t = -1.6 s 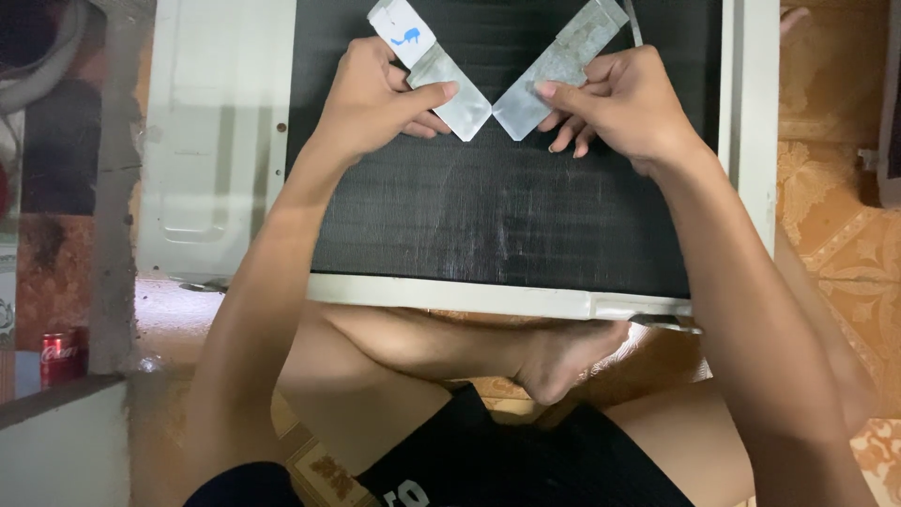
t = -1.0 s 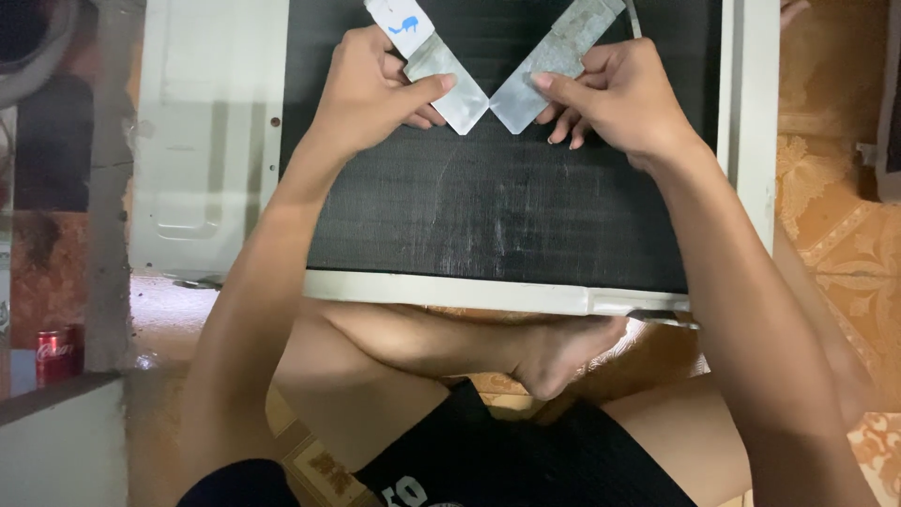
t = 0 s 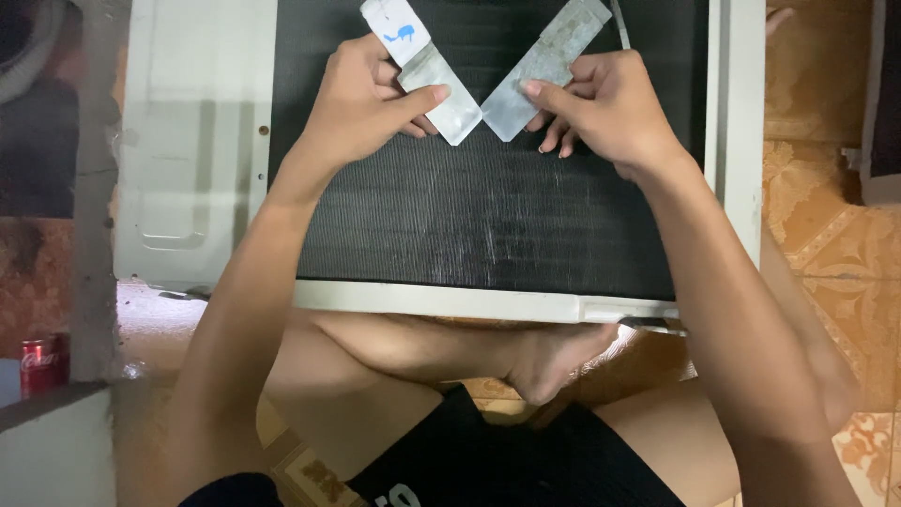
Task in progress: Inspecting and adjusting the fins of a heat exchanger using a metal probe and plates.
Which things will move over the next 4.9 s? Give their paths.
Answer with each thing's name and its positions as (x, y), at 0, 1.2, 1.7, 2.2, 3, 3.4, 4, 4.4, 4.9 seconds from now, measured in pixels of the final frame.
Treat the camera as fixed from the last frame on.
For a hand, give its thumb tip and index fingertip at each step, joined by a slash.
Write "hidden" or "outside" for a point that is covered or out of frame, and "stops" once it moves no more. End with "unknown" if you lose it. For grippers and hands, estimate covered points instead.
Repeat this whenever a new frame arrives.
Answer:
metal plate with white and blue sticker: (422, 68) (423, 62) (424, 56) (443, 69) (392, 28) (400, 40) (406, 47) (406, 57) (408, 62)
plain gray metal plate: (546, 68) (551, 63) (554, 55) (524, 68) (597, 25) (571, 48) (563, 52) (554, 67) (552, 74)
left hand: (440, 88)/(430, 67) (439, 88)/(434, 73) (445, 70)/(435, 61) (427, 56)/(428, 50) (420, 64)/(392, 1) (429, 68)/(405, 8) (433, 99)/(412, 23) (437, 106)/(414, 29) (438, 111)/(418, 39)
right hand: (531, 86)/(539, 108) (537, 88)/(551, 113) (538, 65)/(547, 99) (558, 54)/(561, 63) (573, 48)/(597, 17) (546, 78)/(565, 23) (540, 93)/(557, 38) (537, 104)/(546, 52) (535, 110)/(544, 57)

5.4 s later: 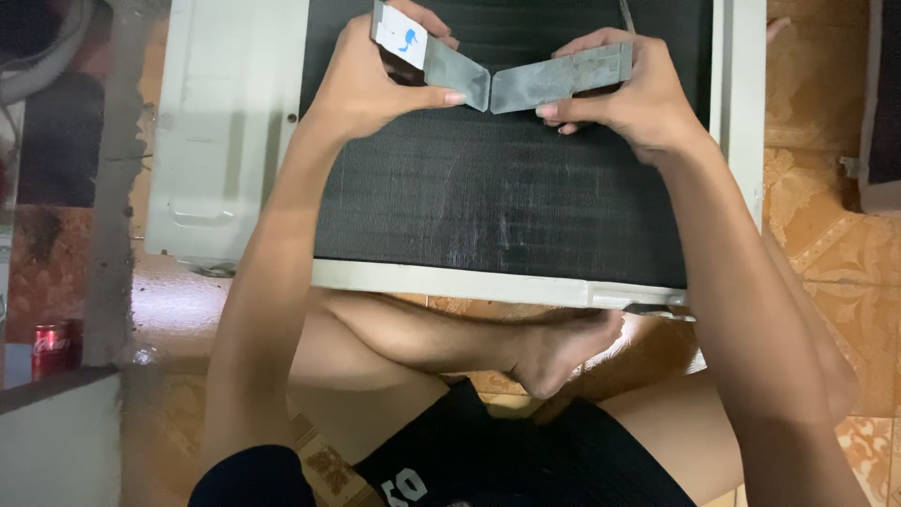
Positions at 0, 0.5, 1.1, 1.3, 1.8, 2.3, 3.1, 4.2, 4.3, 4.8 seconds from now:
metal plate with white and blue sticker: (429, 59) (430, 60) (431, 60) (430, 62) (430, 61) (430, 61) (433, 63) (411, 25) (411, 27) (404, 10)
plain gray metal plate: (562, 79) (559, 80) (562, 78) (563, 78) (562, 77) (560, 79) (562, 79) (580, 55) (586, 49) (593, 47)
left hand: (459, 104)/(440, 38) (458, 105)/(439, 38) (457, 103)/(440, 36) (457, 103)/(440, 36) (457, 103)/(441, 38) (457, 103)/(444, 40) (459, 103)/(448, 48) (453, 72)/outside (449, 71)/outside (439, 69)/outside
right hand: (546, 113)/(555, 66) (544, 113)/(554, 64) (546, 112)/(555, 63) (545, 113)/(555, 64) (544, 113)/(553, 63) (543, 113)/(554, 70) (544, 113)/(554, 70) (560, 75)/(566, 51) (567, 65)/(571, 47) (577, 52)/(577, 45)

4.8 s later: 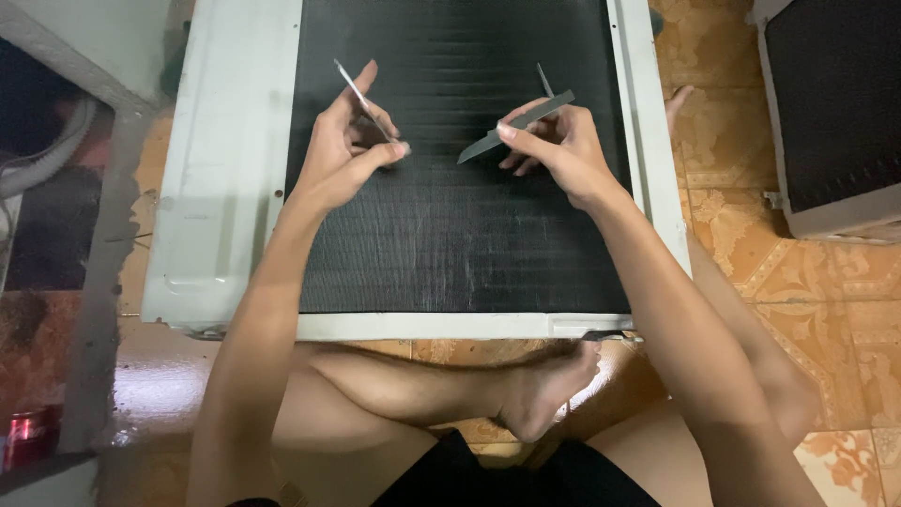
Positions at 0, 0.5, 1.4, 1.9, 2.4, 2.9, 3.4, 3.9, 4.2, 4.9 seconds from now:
metal plate with white and blue sticker: (367, 107) (372, 105) (384, 113) (381, 123) (379, 127) (391, 100) (361, 118) (364, 111) (367, 83) (334, 69)
plain gray metal plate: (517, 125) (523, 119) (509, 129) (500, 133) (489, 130) (523, 117) (534, 135) (499, 131) (531, 114) (561, 78)
left hand: (398, 148)/(372, 66) (387, 141)/(380, 72) (399, 131)/(379, 72) (393, 138)/(392, 80) (369, 101)/(392, 91) (379, 111)/(370, 86) (388, 118)/(378, 110) (396, 125)/(371, 94) (378, 105)/(361, 78) (358, 92)/(321, 107)
right hand: (504, 130)/(506, 123) (516, 116)/(515, 116) (495, 151)/(498, 111) (488, 156)/(500, 113) (503, 122)/(496, 108) (512, 128)/(510, 119) (522, 107)/(517, 118) (492, 140)/(499, 111) (528, 112)/(535, 97) (537, 101)/(552, 83)

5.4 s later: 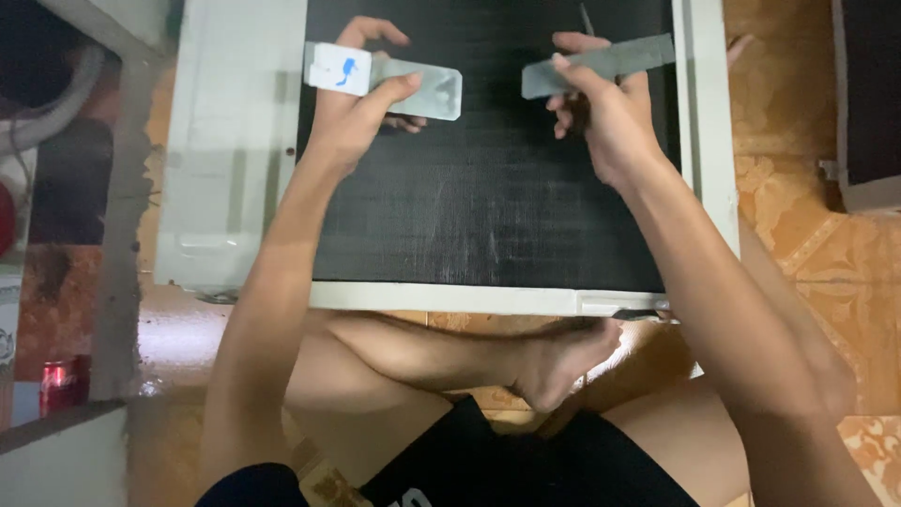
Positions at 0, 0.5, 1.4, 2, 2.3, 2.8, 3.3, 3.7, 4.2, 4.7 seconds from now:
metal plate with white and blue sticker: (383, 82) (409, 105) (414, 100) (415, 101) (416, 100) (416, 101) (426, 93) (444, 90) stops
plain gray metal plate: (597, 65) (548, 100) (531, 109) (530, 109) (531, 108) (531, 110) (533, 106) (519, 97) (527, 102) (532, 105)
left hand: (414, 82)/(398, 47) (444, 150)/(427, 93) (446, 147)/(430, 94) (449, 146)/(434, 93) (452, 145)/(436, 95) (454, 148)/(439, 95) (462, 145)/(449, 70) (468, 145)/(458, 82) stops
right hand: (560, 67)/(558, 52) (513, 133)/(514, 83) (499, 147)/(508, 100) (502, 145)/(505, 99) (501, 147)/(505, 100) (502, 146)/(508, 99) (501, 142)/(507, 98) (488, 139)/(492, 91) (492, 142)/(498, 100) (500, 140)/(497, 97)

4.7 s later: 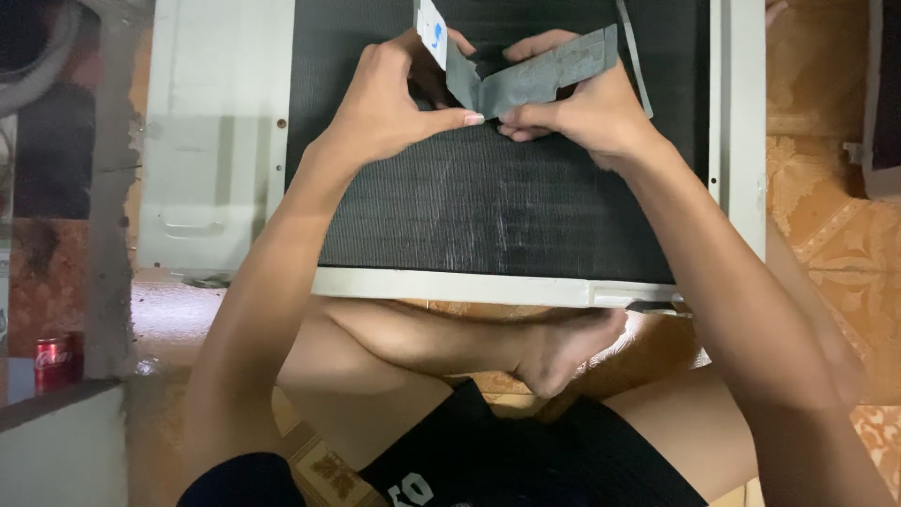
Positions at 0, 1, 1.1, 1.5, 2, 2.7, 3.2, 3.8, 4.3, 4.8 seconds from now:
metal plate with white and blue sticker: (449, 59) (445, 61) (445, 49) (445, 58) (444, 59) (446, 61) (452, 64) (446, 57) (423, 35) (389, 4)
plain gray metal plate: (549, 73) (552, 77) (552, 68) (549, 75) (550, 74) (554, 77) (552, 82) (550, 73) (599, 29) outside
left hand: (478, 122)/(465, 52) (474, 126)/(466, 52) (472, 123)/(463, 49) (472, 119)/(463, 48) (474, 119)/(464, 48) (474, 120)/(468, 53) (477, 116)/(471, 46) (473, 117)/(462, 53) (460, 84)/(449, 31) (445, 54)/outside
right hand: (512, 113)/(510, 63) (517, 114)/(512, 66) (518, 112)/(512, 65) (513, 115)/(511, 66) (516, 113)/(511, 66) (517, 110)/(514, 67) (515, 112)/(512, 68) (512, 110)/(513, 64) (591, 43)/(601, 34) outside

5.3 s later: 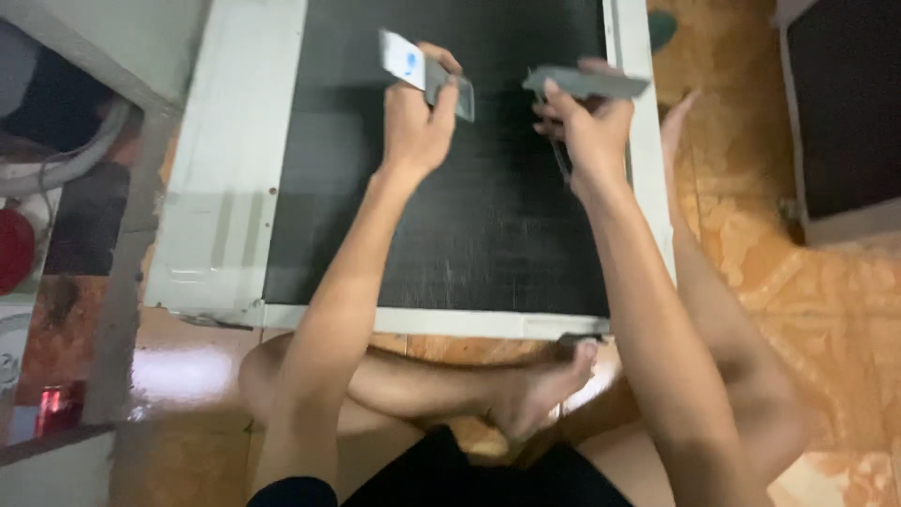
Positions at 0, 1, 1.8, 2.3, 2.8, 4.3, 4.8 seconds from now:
metal plate with white and blue sticker: (428, 76) (437, 96) stops
plain gray metal plate: (586, 82) (537, 95) (532, 106) (533, 109) (531, 108) (529, 106) (533, 100)
left hand: (449, 64)/(449, 58) (461, 103)/(459, 82) (461, 113)/(460, 95) stops
right hand: (555, 82)/(584, 60) (519, 108)/(515, 115) (505, 122)/(511, 129) (506, 122)/(514, 134) (503, 125)/(506, 125) (503, 122)/(508, 124) (507, 113)/(513, 121)

